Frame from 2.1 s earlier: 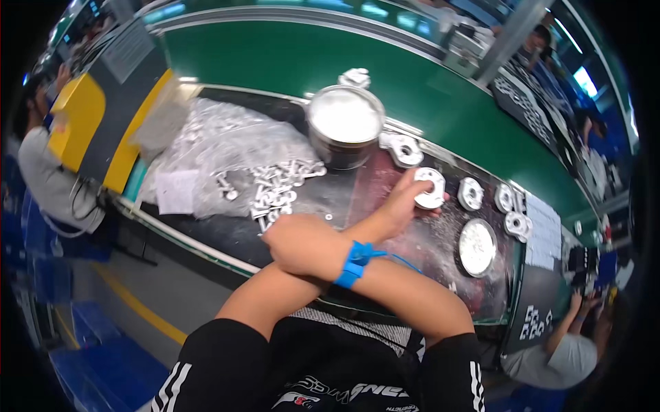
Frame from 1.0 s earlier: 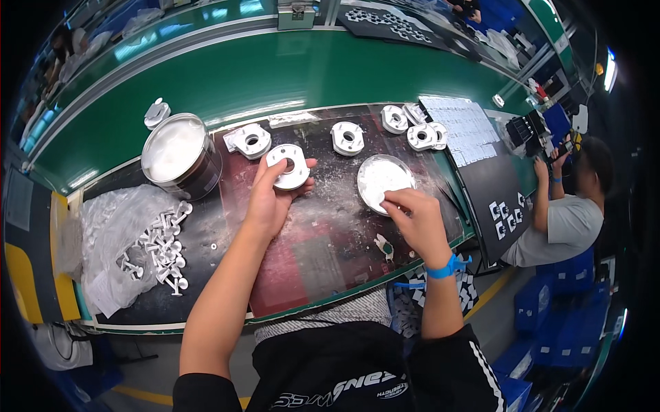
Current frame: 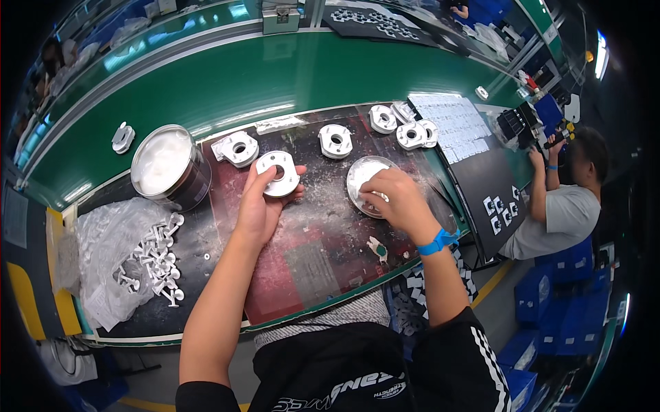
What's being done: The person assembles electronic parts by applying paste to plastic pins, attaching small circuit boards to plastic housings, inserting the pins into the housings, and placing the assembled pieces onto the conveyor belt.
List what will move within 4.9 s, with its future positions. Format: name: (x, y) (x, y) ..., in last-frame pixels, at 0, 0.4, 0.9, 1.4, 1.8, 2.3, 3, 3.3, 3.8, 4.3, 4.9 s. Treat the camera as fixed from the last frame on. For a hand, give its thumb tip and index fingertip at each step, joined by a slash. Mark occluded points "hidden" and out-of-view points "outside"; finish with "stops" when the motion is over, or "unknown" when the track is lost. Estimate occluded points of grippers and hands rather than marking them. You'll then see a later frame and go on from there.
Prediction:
white round plastic housing: (277, 173) (277, 173) (278, 173) (278, 173) (281, 173) (292, 174) (291, 179) (294, 181) (265, 169) (267, 172) (249, 172)
white plastic pin: (375, 196) (374, 198) (379, 198) (384, 198) (388, 198) (311, 137) (317, 153) (316, 149) (307, 172) (302, 161) (280, 167)
right hand: (369, 197)/(370, 194) (368, 198)/(368, 193) (377, 201)/(373, 200) (379, 207)/(377, 204) (373, 198)/(373, 194) (314, 148)/(309, 129) (320, 160)/(316, 142) (317, 155)/(320, 139) (309, 176)/(311, 164) (306, 164)/(316, 152) (302, 190)/(308, 167)

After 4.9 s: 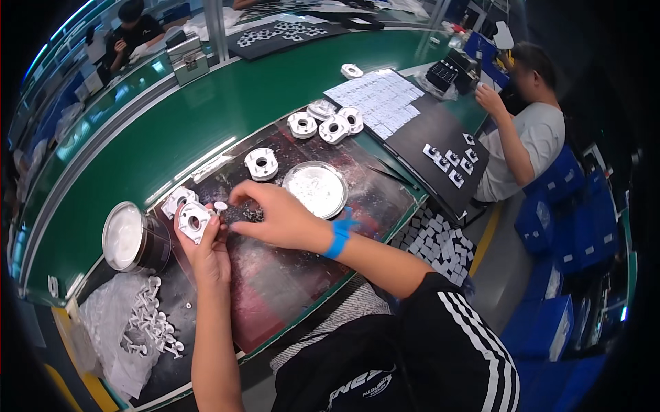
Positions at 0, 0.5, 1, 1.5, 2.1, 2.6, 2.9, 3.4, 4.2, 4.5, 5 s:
white round plastic housing: (195, 221) (238, 223) (232, 222) (230, 223) (230, 224) (250, 223) (256, 224) (257, 225) (240, 221) (241, 223) (255, 226)
white plastic pin: (220, 207) (273, 230) (267, 223) (261, 213) (256, 208) hidden hidden hidden (274, 219) (274, 214) (284, 205)
small square circuit board: (430, 151) (429, 149) (341, 219) (262, 261) (250, 264) (242, 228) (228, 240) (227, 239) (216, 229) (218, 230) (234, 232)
left hand: (215, 219)/(184, 204) (268, 235)/(233, 202) (260, 231)/(226, 201) (255, 224)/(221, 208) (250, 223)/(221, 209) (271, 231)/(239, 202) (277, 235)/(247, 203) (276, 237)/(249, 206) (269, 229)/(235, 202) (263, 227)/(234, 207) (281, 235)/(251, 207)
right hand: (239, 222)/(236, 199) (430, 152)/(434, 144) (356, 232)/(349, 211) (280, 267)/(269, 243) (274, 273)/(261, 241) (276, 239)/(264, 194) (267, 238)/(251, 213) (265, 239)/(249, 218) (306, 218)/(305, 212) (284, 236)/(280, 224) (283, 214)/(281, 210)

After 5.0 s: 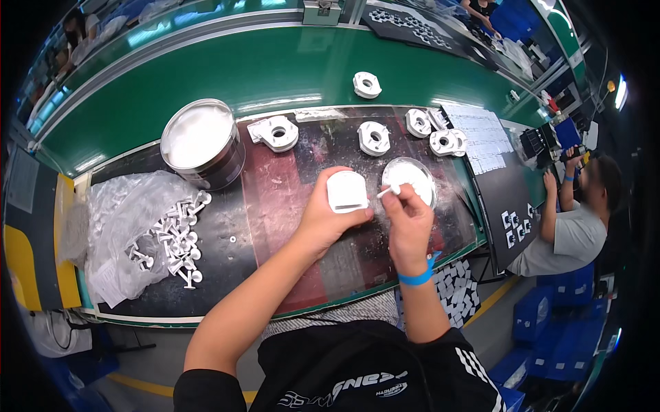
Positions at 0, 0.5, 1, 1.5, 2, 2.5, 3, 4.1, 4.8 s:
white round plastic housing: (348, 193) (361, 209) (359, 210) (364, 212) (367, 194) (340, 76) (291, 72) stops
white plastic pin: (391, 188) (382, 173) (379, 174) (375, 193) (361, 177) (347, 66) hidden (164, 91) (164, 91)
small square circuit board: (348, 191) (366, 205) (366, 206) (368, 211) (360, 196) (344, 75) hidden (157, 102) (157, 102)
white round plastic housing: (366, 84) (366, 84) (366, 84) (366, 84) (366, 84) (366, 84) (366, 84) (387, 206) (384, 204)
left hand: (373, 214)/(352, 173) (381, 234)/(374, 198) (380, 234)/(372, 200) (380, 240)/(376, 199) (369, 228)/(364, 161) (356, 192)/(334, 156) (358, 193)/(349, 167) (336, 185)/(360, 182) (341, 178)/(352, 171)
right hand: (386, 196)/(384, 191) (386, 179)/(379, 179) (381, 181)/(377, 181) (391, 192)/(383, 184) (365, 224)/(371, 167) (346, 94)/(353, 81) (298, 82)/(315, 44) (391, 232)/(413, 169) (473, 221)/(482, 204)

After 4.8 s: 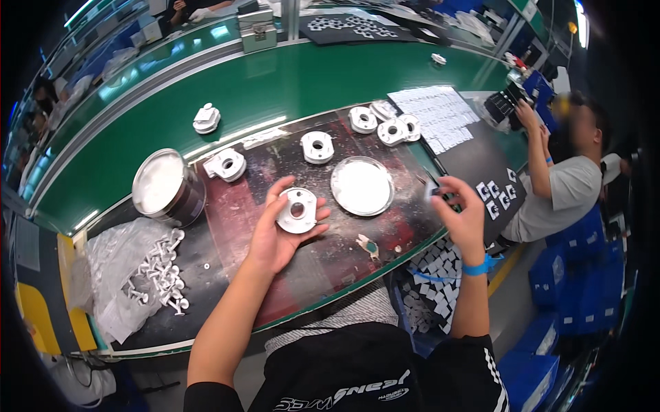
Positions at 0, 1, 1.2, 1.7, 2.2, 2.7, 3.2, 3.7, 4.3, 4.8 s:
white round plastic housing: (297, 210) (317, 234) (311, 215) (312, 213) (315, 216) (312, 206) (328, 187) (329, 186) (307, 198) (299, 200)
small square circuit board: (432, 192) (306, 193) (324, 187) (302, 213) (303, 217) (297, 206) (306, 193) (308, 191) (295, 198) (292, 200)
white plastic pin: hidden hidden hidden hidden hidden hidden (175, 286) (193, 278) (336, 231) (372, 206)
left hand: (282, 194)/(297, 183) (297, 202)/(315, 203) (280, 194)/(302, 192) (283, 198)/(301, 188) (289, 203)/(305, 190) (301, 203)/(295, 186) (303, 188)/(307, 180) (307, 188)/(307, 178) (290, 193)/(294, 183) (287, 195)/(290, 185)
right hand: (436, 201)/(441, 182) (312, 211)/(306, 173) (322, 209)/(320, 173) (313, 228)/(300, 202) (315, 232)/(303, 205) (298, 229)/(292, 206) (190, 283)/(180, 278) (200, 274)/(198, 271) (344, 235)/(344, 228) (363, 211)/(364, 207)

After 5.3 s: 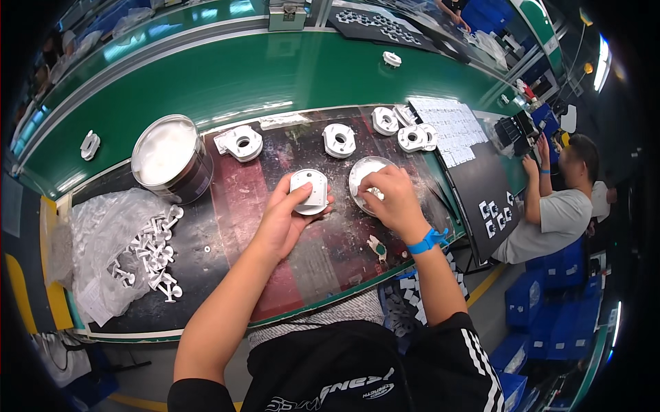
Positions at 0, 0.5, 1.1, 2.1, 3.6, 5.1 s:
white plastic pin: (373, 193) (377, 193) (352, 159) (412, 193) (326, 156) (318, 173)
right hand: (367, 195)/(367, 192) (374, 195)/(373, 193) (356, 163)/(351, 147) (414, 200)/(422, 198) (332, 158)/(331, 149) (331, 175)/(320, 166)

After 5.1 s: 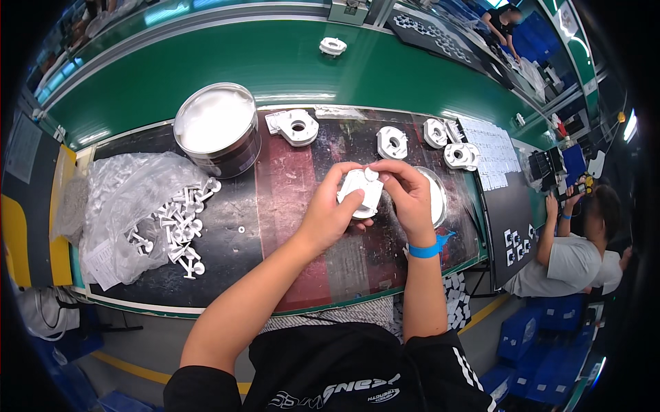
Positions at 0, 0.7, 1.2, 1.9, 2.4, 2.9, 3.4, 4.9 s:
white round plastic housing: (361, 193) (346, 175) (347, 174) (356, 177) (345, 179) (341, 178) (344, 174) (348, 74)
small square circuit board: (362, 192) (349, 173) (349, 171) (358, 174) (347, 175) (343, 175) (344, 170) (348, 70)
white plastic pin: (371, 174) (348, 154) (347, 154) (359, 156) (348, 158) (344, 157) (343, 153) (347, 60)
white round plastic housing: (332, 46) (332, 46) (292, 46) (352, 114) (356, 136) stops
small square circuit board: hidden hidden hidden hidden hidden (505, 234) (396, 209) (341, 217)
left hand: (363, 191)/(363, 172) (346, 172)/(340, 154) (350, 171)/(341, 156) (356, 177)/(351, 157) (344, 174)/(343, 158) (339, 175)/(338, 155) (363, 192)/(338, 153) (365, 86)/(333, 61)
right hand: (384, 178)/(375, 167) (328, 63)/(331, 55) (299, 61)/(302, 43) (367, 133)/(360, 115) (481, 197)/(481, 188) (509, 240)/(511, 233) (405, 224)/(408, 208) (346, 229)/(352, 205)

